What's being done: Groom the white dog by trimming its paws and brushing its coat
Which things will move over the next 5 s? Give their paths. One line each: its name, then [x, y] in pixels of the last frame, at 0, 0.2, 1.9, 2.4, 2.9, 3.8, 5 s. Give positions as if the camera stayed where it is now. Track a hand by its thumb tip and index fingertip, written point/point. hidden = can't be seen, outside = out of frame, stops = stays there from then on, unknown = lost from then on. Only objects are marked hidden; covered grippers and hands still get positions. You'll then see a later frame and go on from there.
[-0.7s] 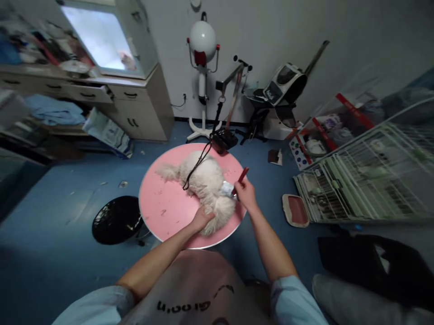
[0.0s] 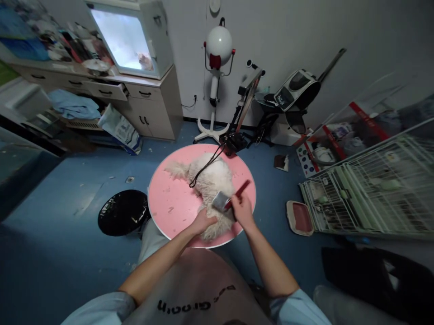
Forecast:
red-handled slicker brush: [228, 201] [249, 189] [232, 216] [251, 238] [246, 225] [223, 223] [222, 220]
fluffy white dog: [211, 187] [214, 189] [211, 177] [210, 183] [211, 181] stops
left hand: [220, 217]/[219, 208] [221, 216]/[219, 207] [215, 199]/[216, 208] [214, 201]/[218, 207] unknown
right hand: [239, 189]/[239, 190] [248, 188]/[248, 189] [242, 212]/[244, 216] [245, 226]/[247, 230] [255, 228]/[258, 229] [225, 210]/[223, 213] [223, 206]/[223, 206]

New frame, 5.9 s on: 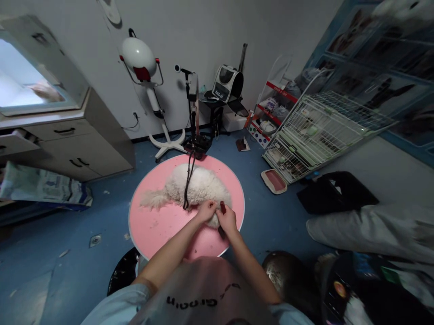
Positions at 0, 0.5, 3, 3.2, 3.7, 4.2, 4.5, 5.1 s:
red-handled slicker brush: [223, 219] [228, 223] [239, 222] [249, 236] [249, 254] [240, 236] [245, 225] [248, 219]
left hand: [217, 204]/[216, 209] [219, 209]/[220, 210] [218, 220]/[218, 223] [216, 221]/[215, 224] [220, 215]/[219, 216] [227, 214]/[226, 214] [229, 216]/[229, 213] [221, 214]/[222, 211]
right hand: [218, 210]/[219, 211] [222, 212]/[222, 213] [237, 219]/[236, 221] [248, 228]/[248, 231] [243, 241]/[244, 245] [241, 237]/[241, 240] [247, 222]/[248, 223] [249, 216]/[251, 218]

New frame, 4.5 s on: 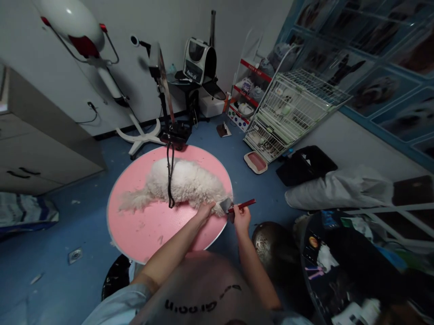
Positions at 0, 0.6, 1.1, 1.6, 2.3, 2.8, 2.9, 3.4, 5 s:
red-handled slicker brush: [235, 209] [237, 203] [239, 204] [220, 208] [240, 199] [244, 197] [239, 213] [215, 216] hidden
left hand: [218, 204]/[218, 201] [210, 203]/[211, 201] [206, 205]/[205, 202] [207, 203]/[208, 205] [205, 200]/[210, 205] [204, 199]/[209, 204] [204, 199]/[209, 203] [207, 204]/[208, 204] unknown
right hand: [236, 206]/[237, 207] [238, 200]/[239, 201] [234, 199]/[236, 200] [229, 200]/[231, 201] [234, 196]/[236, 196] [242, 193]/[243, 194] [235, 200]/[235, 202] [210, 205]/[210, 208] unknown

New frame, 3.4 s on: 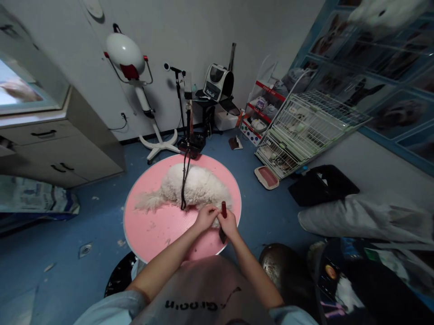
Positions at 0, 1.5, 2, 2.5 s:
red-handled slicker brush: [223, 223] hidden [222, 208] [235, 206]

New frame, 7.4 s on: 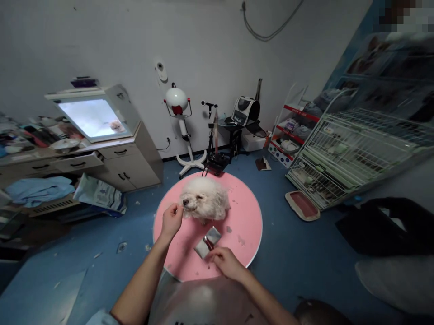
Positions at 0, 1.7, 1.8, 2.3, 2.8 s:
red-handled slicker brush: [211, 246] hidden [239, 193] [242, 220] [230, 194]
left hand: [183, 203]/[181, 212] [207, 187]/[206, 192] [203, 189]/[203, 196] [197, 202]/[197, 210] [199, 203]/[199, 209]

